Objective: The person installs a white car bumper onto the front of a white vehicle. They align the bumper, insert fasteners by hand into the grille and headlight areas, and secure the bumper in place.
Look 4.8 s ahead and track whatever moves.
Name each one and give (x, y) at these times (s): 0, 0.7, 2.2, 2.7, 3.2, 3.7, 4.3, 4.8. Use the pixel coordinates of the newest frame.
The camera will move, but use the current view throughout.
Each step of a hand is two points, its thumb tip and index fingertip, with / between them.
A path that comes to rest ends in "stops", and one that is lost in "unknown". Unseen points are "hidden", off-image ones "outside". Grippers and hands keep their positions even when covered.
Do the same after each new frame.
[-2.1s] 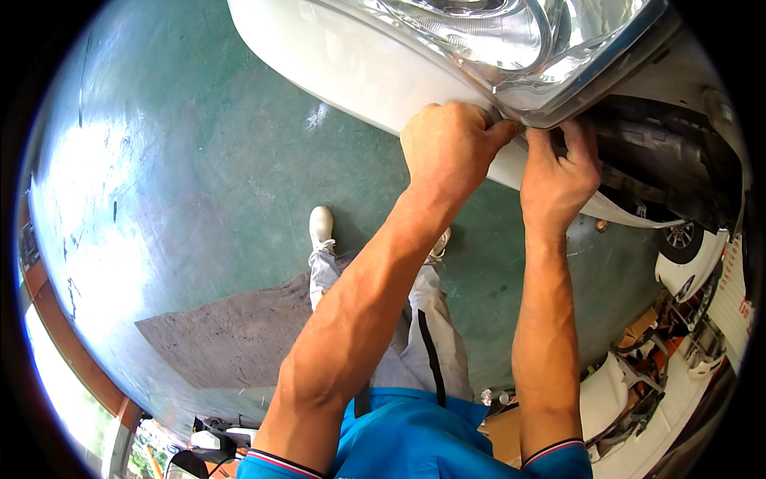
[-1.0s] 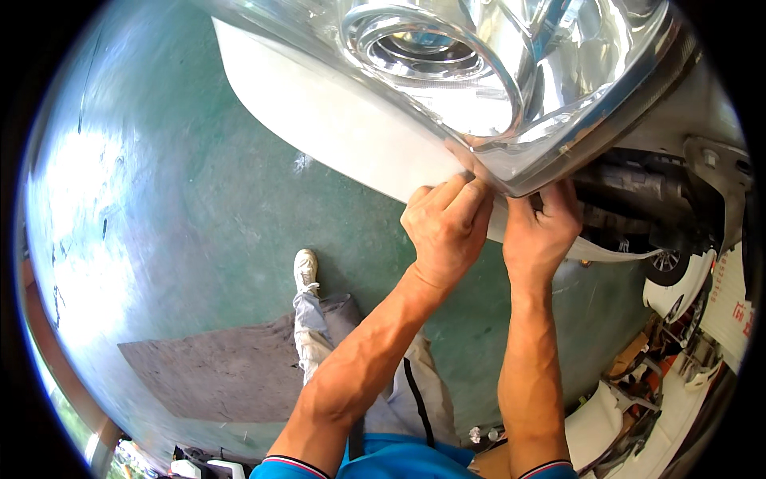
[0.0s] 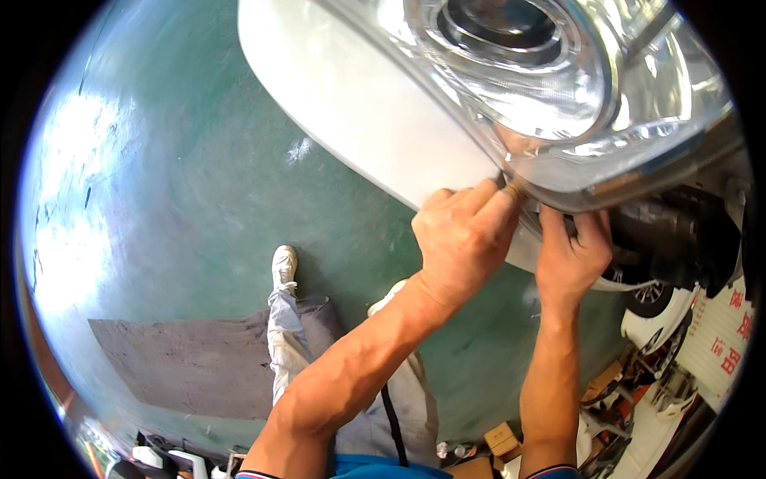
small black plastic fastener clip: hidden hidden (522, 242) (503, 256) (509, 244) (523, 247) (527, 257) hidden
white car front bumper: (401, 144) (433, 149) (400, 153) (411, 182) (401, 172) (404, 170) (404, 174) (398, 156)
left hand: (506, 203)/(509, 200) (517, 200)/(524, 185) (503, 199)/(507, 188) (492, 194)/(509, 179) (495, 209)/(508, 180) (505, 206)/(502, 179) (513, 207)/(513, 179) (514, 207)/(516, 180)
right hand: (553, 193)/(561, 177) (561, 189)/(571, 176) (535, 249)/(532, 230) (511, 259)/(510, 251) (517, 249)/(515, 240) (532, 250)/(528, 241) (539, 255)/(540, 243) (551, 197)/(560, 182)

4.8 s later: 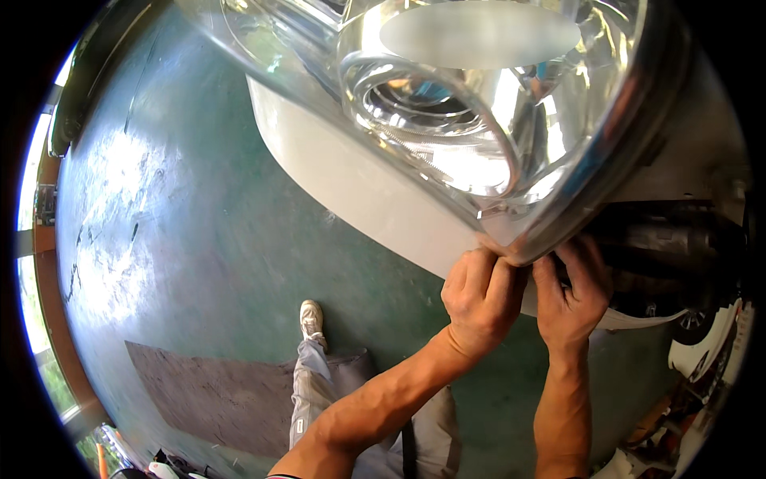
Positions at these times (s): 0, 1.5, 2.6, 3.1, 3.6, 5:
white car front bumper: (395, 222) (417, 209) (426, 213) (425, 213) (432, 214) (446, 215)
left hand: (513, 258)/(508, 232) (519, 265)/(520, 247) (525, 273)/(520, 238) (524, 271)/(518, 236) (527, 266)/(520, 239) (530, 266)/(520, 236)
right hand: (542, 244)/(548, 228) (545, 241)/(556, 229) (552, 240)/(560, 230) (561, 242)/(568, 226) (552, 237)/(560, 226) (564, 232)/(570, 219)

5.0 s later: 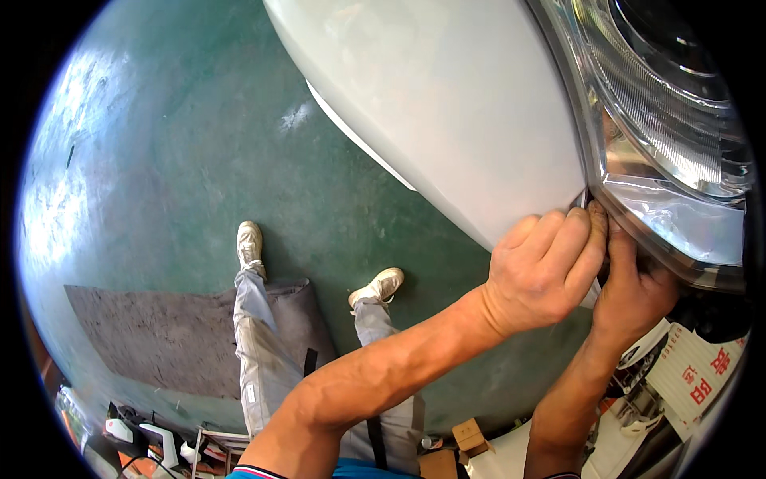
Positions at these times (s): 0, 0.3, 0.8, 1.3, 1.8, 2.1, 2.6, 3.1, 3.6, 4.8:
white car front bumper: (485, 150) (487, 150) (487, 155) (488, 155) (488, 157) (487, 154) (480, 149) (441, 134) (428, 129) (450, 156)
left hand: (581, 245)/(591, 211) (579, 243)/(590, 214) (577, 244)/(590, 212) (579, 246)/(591, 213) (581, 249)/(594, 211) (580, 244)/(591, 209) (577, 242)/(588, 211) (572, 234)/(583, 205) (571, 227)/(575, 199) (553, 254)/(597, 196)
right hand: (623, 220)/(629, 208) (632, 225)/(639, 211) (637, 223)/(643, 210) (620, 216)/(639, 205) (616, 212)/(635, 202) (612, 222)/(631, 212) (616, 234)/(619, 218) (624, 230)/(619, 213) (613, 200)/(602, 190) (586, 191)/(577, 183)

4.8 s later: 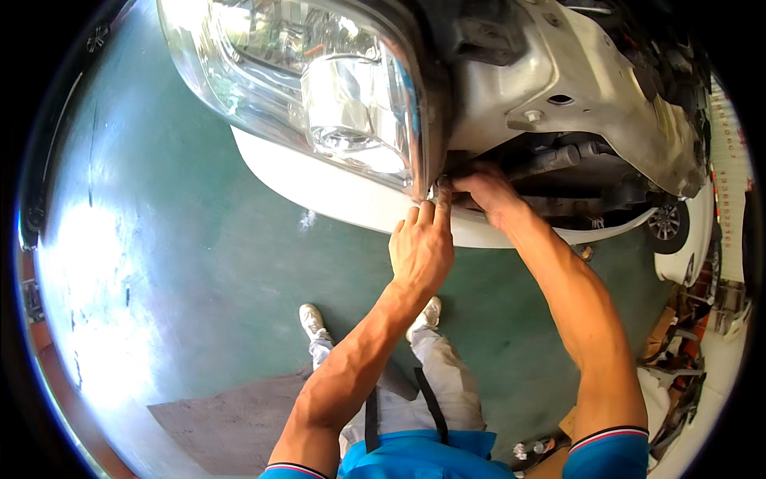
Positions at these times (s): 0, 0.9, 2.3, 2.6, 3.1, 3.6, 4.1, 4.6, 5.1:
white car front bumper: (377, 206) (375, 209) (486, 186) stops
left hand: (443, 223)/(441, 181) (437, 238)/(430, 188) (215, 293)/(218, 294) (201, 141)/(205, 143) (245, 86)/(253, 95) (211, 69)/(212, 82) (260, 59)/(267, 67) (183, 267)/(182, 261) (246, 204)/(247, 208)
right hand: (445, 180)/(444, 177) (440, 183)/(439, 178) (440, 332)/(443, 331) (404, 318)/(409, 316) (435, 309)/(438, 310) (360, 355)/(366, 357) (326, 371)/(332, 375) (296, 367)/(298, 372) (334, 393)/(333, 393)

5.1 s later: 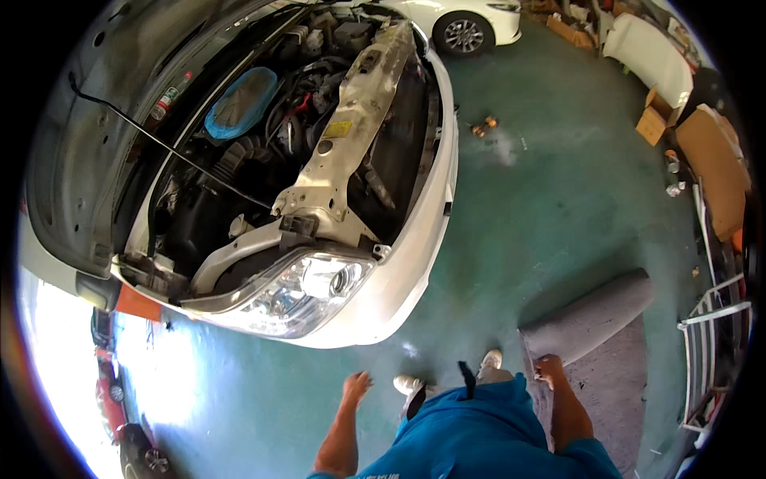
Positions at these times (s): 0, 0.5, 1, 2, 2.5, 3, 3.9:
left hand: (360, 378)/(364, 380) (391, 357)/(396, 351) (423, 281)/(420, 287) (483, 178)/(481, 186) (489, 216)/(488, 222) (476, 113)/(473, 115) (514, 130)/(517, 133)
right hand: (529, 365)/(530, 366) (549, 378)/(549, 379) (577, 313)/(576, 314) (593, 187)/(594, 188) (562, 143)/(563, 146) (568, 128)/(569, 127) (506, 77)/(507, 80)

